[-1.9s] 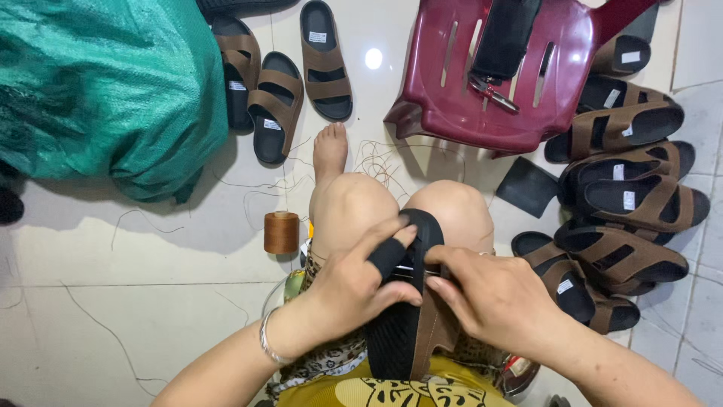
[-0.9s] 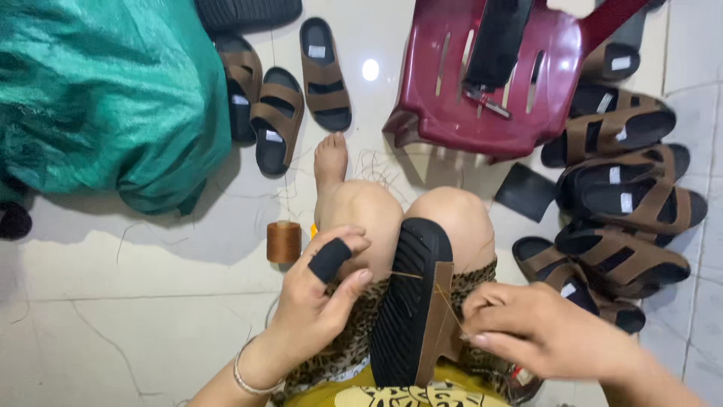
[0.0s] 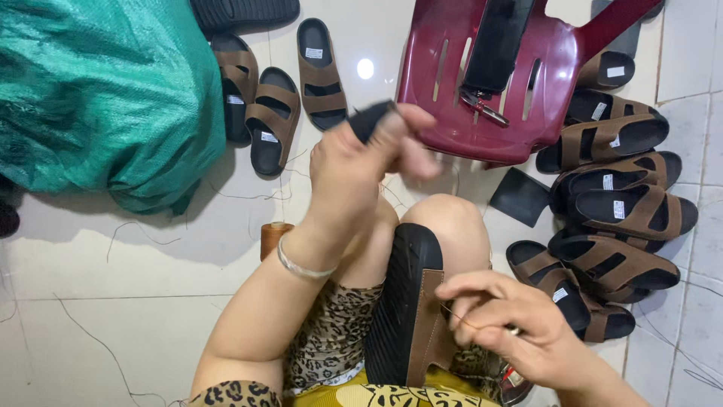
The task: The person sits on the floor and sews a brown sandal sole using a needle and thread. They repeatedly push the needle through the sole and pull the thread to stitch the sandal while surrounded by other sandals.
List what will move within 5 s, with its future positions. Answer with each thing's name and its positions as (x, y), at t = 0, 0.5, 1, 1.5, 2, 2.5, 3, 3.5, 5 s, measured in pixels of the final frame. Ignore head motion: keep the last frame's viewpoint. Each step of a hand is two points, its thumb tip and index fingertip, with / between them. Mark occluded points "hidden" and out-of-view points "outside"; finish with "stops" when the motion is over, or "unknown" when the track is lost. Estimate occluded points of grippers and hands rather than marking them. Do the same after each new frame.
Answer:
sewing awl with wooden handle: (508, 329) (484, 305) (467, 287) (439, 278) (467, 282) (532, 283) hidden hidden hidden
brown sewing thread: (450, 311) (390, 270) (460, 259) (447, 271) (434, 284) (424, 275) (418, 275) (460, 286) (431, 310)
left hand: (399, 123)/(429, 125) (286, 153)/(280, 141) (412, 311)/(415, 230) (414, 298)/(402, 247) (418, 290)/(425, 262) (373, 277)/(378, 250) (346, 285)/(348, 259) (438, 340)/(405, 280) (387, 201)/(398, 170)
right hand: (478, 331)/(460, 342) (520, 266)/(518, 223) (470, 306)/(434, 279) (439, 291)/(436, 256) (479, 296)/(442, 255) (540, 288)/(513, 255) (522, 279)/(510, 288) (492, 295)/(491, 308) (448, 330)/(446, 312)

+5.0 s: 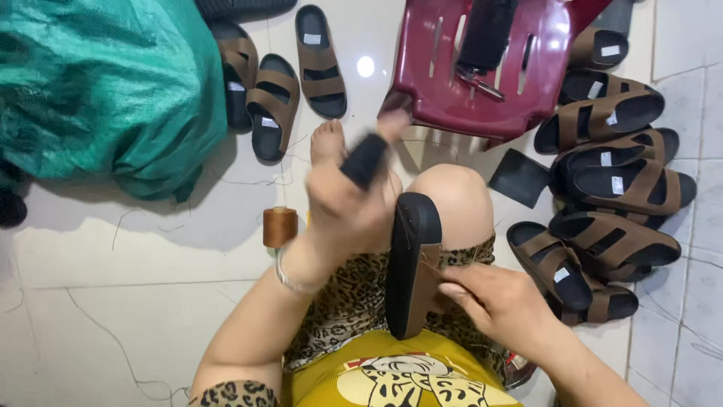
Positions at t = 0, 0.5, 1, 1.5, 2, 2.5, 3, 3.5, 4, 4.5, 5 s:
brown sandal with black sole: (413, 266) (413, 266) (415, 265) (416, 268) (410, 263) (413, 259) (423, 251) stops
sewing awl with wooden handle: hidden hidden hidden (473, 252) (432, 242) (439, 246) (507, 248) (477, 265) (468, 274) (532, 243) (491, 263)
brown sewing thread: (427, 262) (388, 225) (399, 242) (400, 241) (401, 240) (402, 239) (444, 251) (387, 235) (417, 237) (458, 239) (424, 185)
left hand: (381, 151)/(391, 118) (287, 104)/(293, 119) (411, 273)/(409, 192) (411, 272)/(411, 199) (422, 268)/(414, 195) (395, 244)/(404, 240) (417, 283)/(400, 282) (448, 315)/(436, 329) (469, 346)/(465, 341) (415, 246)/(436, 255) (373, 81)/(387, 97)
right hand: (445, 292)/(443, 276) (517, 203)/(505, 231) (483, 278)/(446, 239) (485, 270)/(438, 247) (436, 256)/(441, 233) (440, 258)/(442, 223) (488, 263)/(470, 252) (445, 277)/(427, 268) (434, 280)/(418, 267) (495, 233)/(506, 212) (464, 259)/(445, 270)

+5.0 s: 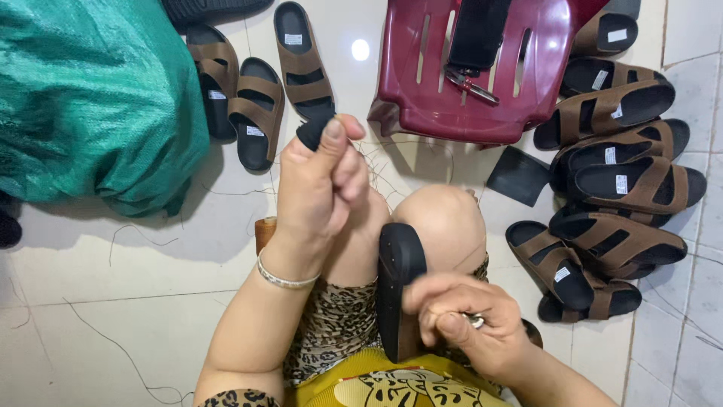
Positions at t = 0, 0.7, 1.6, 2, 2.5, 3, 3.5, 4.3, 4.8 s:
sewing awl with wooden handle: (472, 321) (464, 301) (416, 279) (439, 293) (456, 299) (480, 297) (508, 295) (513, 316) (481, 308)
brown sewing thread: (395, 243) (448, 259) (448, 259) (458, 266) (421, 302) (424, 340) (420, 313) (432, 335) (414, 292)
left hand: (337, 123)/(357, 134) (388, 305)/(385, 229) (405, 298)/(395, 224) (379, 310)/(374, 306) (392, 302)/(397, 280) (367, 293)/(373, 280) (354, 299)/(362, 293) (342, 294)/(342, 274) (377, 305)/(385, 288)
right hand: (442, 318)/(425, 324) (467, 314)/(433, 294) (423, 293)/(421, 272) (433, 304)/(435, 278) (498, 327)/(447, 292) outside (465, 311)/(470, 262) (475, 312)/(477, 305) (467, 255)/(473, 247)

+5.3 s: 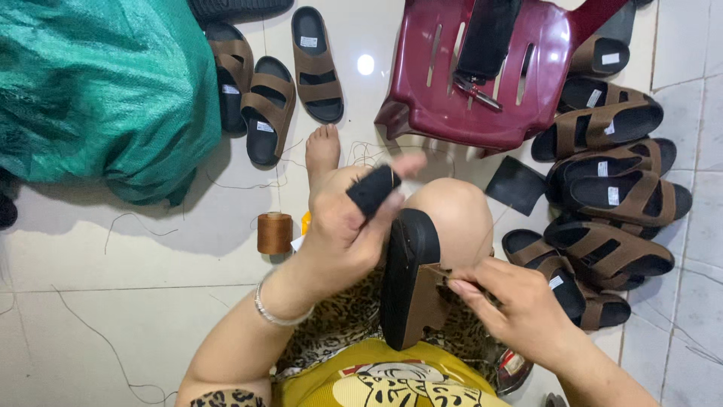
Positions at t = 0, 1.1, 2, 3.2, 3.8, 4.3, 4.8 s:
sewing awl with wooden handle: (461, 283) (535, 270) hidden hidden (497, 273) (494, 271) (484, 273)
brown sewing thread: (429, 268) (379, 225) (470, 221) (445, 285) (431, 285) (412, 282) (399, 280)
red and silver thread snips: (478, 94) (478, 94) (478, 94) (488, 275) (435, 292) (464, 254) (454, 255)
left hand: (398, 191)/(413, 161) (313, 170)/(315, 178) (295, 214)/(304, 209) (404, 283)/(401, 277) (423, 299)/(422, 319) (369, 287)/(347, 305) (391, 279)/(369, 277)
right hand: (456, 289)/(454, 286) (502, 256)/(496, 240) (508, 127)/(504, 124) (479, 275)/(479, 249) (423, 278)/(430, 269) (469, 252)/(464, 237) (453, 253)/(456, 233)

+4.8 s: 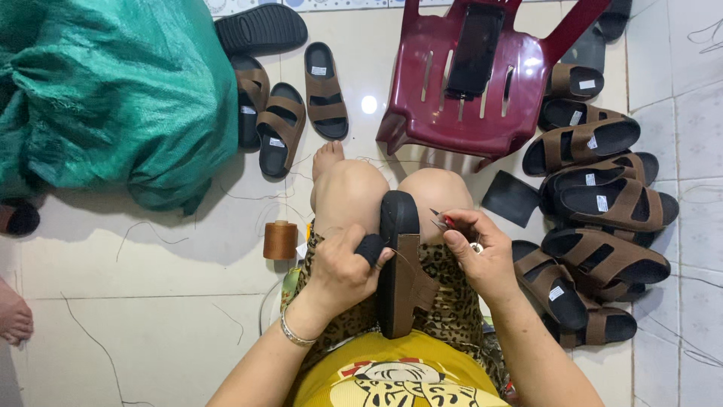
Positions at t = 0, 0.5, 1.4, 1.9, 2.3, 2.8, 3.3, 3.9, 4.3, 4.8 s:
brown sandal with black sole: (401, 266) (401, 266) (409, 262) (366, 212) (399, 225) (400, 221) (401, 220) stops
sewing awl with wooden handle: (476, 248) (484, 250) hidden hidden (519, 226) (447, 295) (448, 297) (449, 298) (417, 288) (426, 281)
brown sewing thread: (398, 256) (375, 246) hidden hidden (380, 227) (380, 227) (380, 227) (380, 227) (380, 227) (392, 255)
red and silver thread snips: (445, 219) (449, 228) (478, 121) (486, 113) (485, 104) stops
left hand: (389, 250)/(370, 252) (352, 233)/(359, 239) (436, 203)/(395, 214) (373, 206)/(340, 150) (408, 312)/(388, 275) (394, 314)/(384, 242) (400, 311)/(390, 245) (408, 305)/(392, 247) (403, 305)/(386, 240) (391, 344)/(394, 265)
right hand: (447, 230)/(449, 214) (452, 236)/(453, 220) (478, 119)/(487, 118) (502, 128)/(505, 117) (517, 189)/(531, 172) (449, 318)/(418, 292) (452, 319)/(418, 292) (459, 322)/(427, 294) (419, 299)/(415, 276) (474, 285)/(453, 286)

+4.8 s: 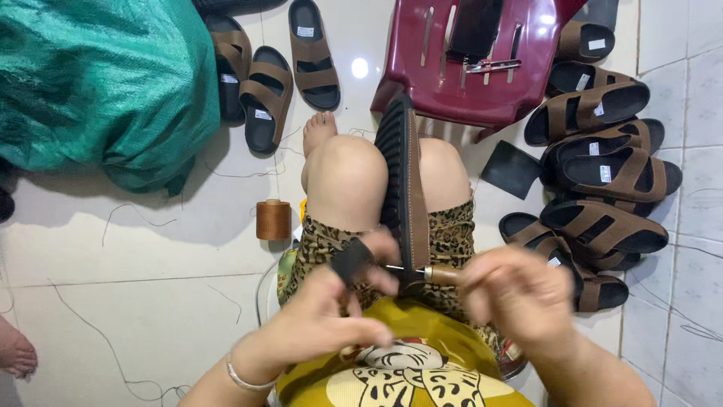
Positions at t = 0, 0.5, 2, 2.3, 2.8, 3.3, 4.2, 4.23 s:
sewing awl with wooden handle: (435, 274) (419, 268) hidden hidden (454, 267) (453, 270) (421, 263) (425, 266)
brown sewing thread: (395, 243) (390, 224) (369, 259) (458, 271) (394, 270) (394, 270) (398, 264) (400, 267)
left hand: (397, 340)/(397, 253) (339, 280)/(342, 266) (285, 229)/(291, 217) (231, 213)/(232, 199) (401, 296)/(388, 218) (407, 292)/(393, 224) (412, 287)/(390, 234) (401, 282)/(385, 244)
right hand: (488, 279)/(464, 279) (426, 269)/(419, 240) (498, 285)/(501, 307) (599, 270)/(600, 260) (450, 292)/(423, 256) (458, 290)/(424, 267) (422, 273)/(421, 249) (424, 275)/(423, 251)

